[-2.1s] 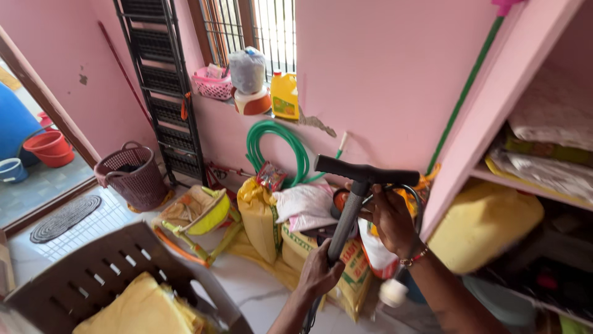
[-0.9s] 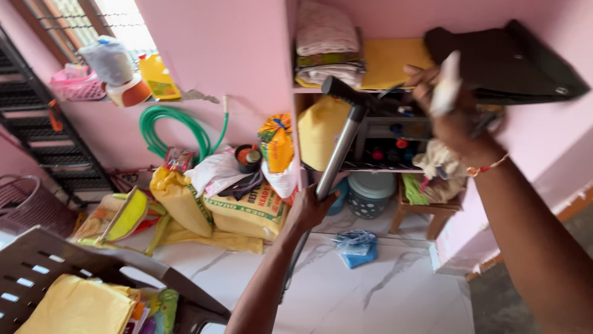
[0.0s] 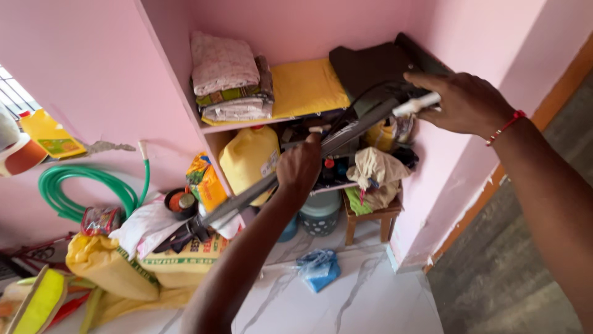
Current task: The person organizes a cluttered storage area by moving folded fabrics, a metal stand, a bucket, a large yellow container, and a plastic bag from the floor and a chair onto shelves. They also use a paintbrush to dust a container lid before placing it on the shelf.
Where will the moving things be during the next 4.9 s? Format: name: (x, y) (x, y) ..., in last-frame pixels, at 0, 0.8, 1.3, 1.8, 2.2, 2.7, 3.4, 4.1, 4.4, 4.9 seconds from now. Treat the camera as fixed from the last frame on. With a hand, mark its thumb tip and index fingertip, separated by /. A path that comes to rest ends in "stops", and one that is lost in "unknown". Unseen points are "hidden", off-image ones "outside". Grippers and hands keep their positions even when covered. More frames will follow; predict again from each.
grey and black hand air pump: (287, 172) (334, 28) (327, 26) (322, 44) (320, 53) (319, 41) (319, 41) hidden hidden hidden
left hand: (312, 147)/(310, 144) (296, 44)/(298, 38) (298, 39)/(297, 34) (294, 56)/(292, 49) (292, 67)/(289, 62) (298, 60)/(297, 41) (291, 85)/(294, 55) (296, 186)/(276, 163) (284, 229)/(260, 209) (253, 265)/(222, 249)
right hand: (423, 118)/(412, 81) (422, 36)/(437, 38) (397, 25)/(404, 23) (391, 45)/(393, 37) (380, 61)/(378, 46) (384, 56)/(391, 36) (355, 69)/(365, 46) (327, 163)/(333, 139) (314, 199)/(315, 172) (286, 231)/(281, 202)

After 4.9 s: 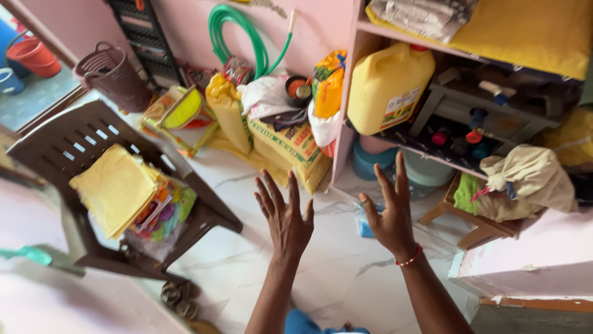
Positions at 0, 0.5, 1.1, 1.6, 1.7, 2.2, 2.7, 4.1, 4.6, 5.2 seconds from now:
black pot with tin and orange bag: (298, 89) (298, 89) (298, 89) (298, 89) (298, 89) (298, 89) (298, 89) (288, 86) (274, 93) (316, 151)
left hand: (311, 201)/(290, 171) (254, 167)/(232, 136) (226, 137)/(205, 107) (239, 111)/(221, 81) (241, 109)/(223, 80) (252, 96)/(238, 70) (271, 84)/(269, 72) (283, 95)/(288, 97) (267, 114)/(275, 119) (298, 153)/(311, 158)
right hand: (362, 196)/(377, 164) (295, 158)/(304, 127) (257, 130)/(269, 102) (279, 101)/(294, 80) (282, 98)/(296, 77) (289, 89)/(301, 74) (282, 78)/(293, 71) (289, 104)/(295, 104) (265, 121)/(296, 93) (306, 190)/(355, 173)

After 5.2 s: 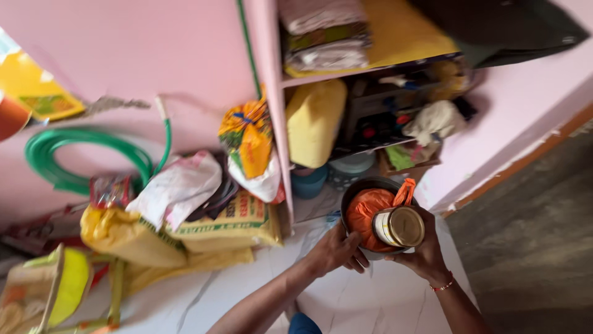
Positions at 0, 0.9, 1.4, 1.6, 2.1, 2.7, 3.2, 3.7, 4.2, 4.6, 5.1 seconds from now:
black pot with tin and orange bag: (378, 217) (474, 70) outside outside outside outside outside outside outside outside hidden
left hand: (356, 232)/(359, 225) (454, 79)/(417, 67) outside outside (414, 42)/(384, 23) (414, 55)/(392, 57) (411, 56)/(391, 56) (408, 65)/(389, 60) (402, 121)/(383, 89) (334, 201)/(299, 191) (287, 240)/(245, 241)
right hand: (386, 258)/(410, 208) (480, 113)/(516, 71) (479, 16)/outside (453, 4)/outside (428, 18)/outside (374, 20)/outside (359, 11)/outside (377, 50)/(377, 48) (412, 96)/(414, 74) (373, 166)/(355, 156) (320, 205)/(303, 194)

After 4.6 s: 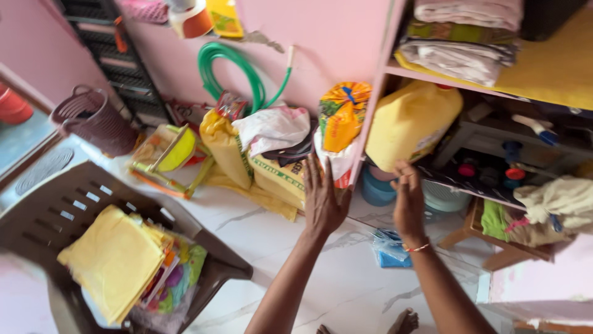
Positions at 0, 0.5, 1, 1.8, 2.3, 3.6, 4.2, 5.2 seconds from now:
small yellow jug with red cap: (225, 19) (225, 19) (225, 19) (225, 19) (225, 19) (225, 19) (230, 10) (226, 38)
left hand: (351, 186)/(324, 156) (294, 189)/(262, 165) (249, 154)/(217, 134) (213, 87)/(188, 74) (198, 51)/(178, 35) (199, 30)/(187, 22) (200, 31)/(194, 25) (203, 39)/(205, 45)
right hand: (405, 176)/(399, 162) (332, 176)/(328, 162) (273, 132)/(271, 125) (231, 63)/(232, 58) (216, 36)/(222, 33) (205, 2)/outside outside (213, 8)/outside

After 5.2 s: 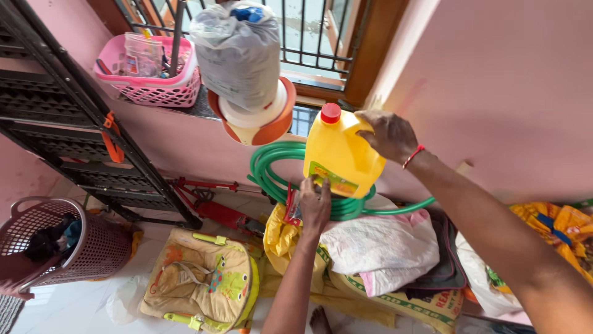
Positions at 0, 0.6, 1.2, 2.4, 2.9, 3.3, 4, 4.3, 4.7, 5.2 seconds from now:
small yellow jug with red cap: (343, 155) (424, 207) (579, 263) outside outside outside (582, 263) (543, 247) (536, 237) (547, 249)
left hand: (326, 180)/(316, 177) (446, 218)/(446, 217) outside outside outside outside outside (561, 259)/(538, 241) (534, 255)/(533, 243) (566, 263)/(542, 245)
right hand: (358, 134)/(358, 113) (452, 223)/(454, 204) outside outside outside outside outside outside outside outside

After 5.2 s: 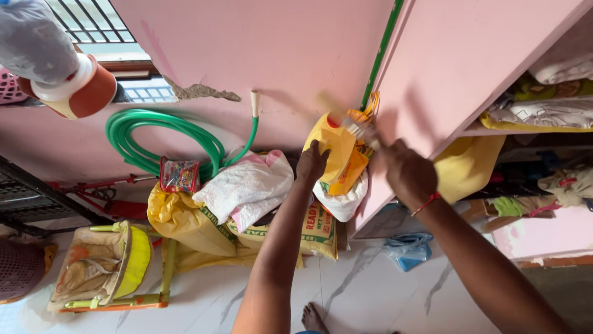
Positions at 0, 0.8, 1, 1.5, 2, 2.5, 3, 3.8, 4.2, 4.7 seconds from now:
small yellow jug with red cap: (331, 147) (329, 143) (329, 143) (326, 145) (329, 144) (330, 141) (330, 142) (337, 138) (331, 133) (334, 149)
wide paintbrush with blue-tipped handle: (357, 127) (381, 135) (358, 154) (367, 151) (377, 176) (352, 199) (335, 225) (358, 194) (380, 174) (369, 184)
left hand: (329, 150)/(317, 142) (323, 149)/(311, 141) (322, 148)/(309, 139) (318, 151)/(306, 141) (322, 145)/(308, 145) (322, 138)/(313, 145) (322, 139)/(312, 140) (313, 137)/(322, 131) (312, 131)/(323, 126) (319, 131)/(335, 119)
right hand: (390, 155)/(380, 146) (393, 177)/(396, 153) (382, 185)/(375, 166) (370, 185)/(373, 163) (385, 214)/(389, 190) (361, 220)/(358, 205) (347, 238)/(340, 221) (371, 222)/(367, 204) (386, 212)/(390, 185) (385, 215)/(381, 187)

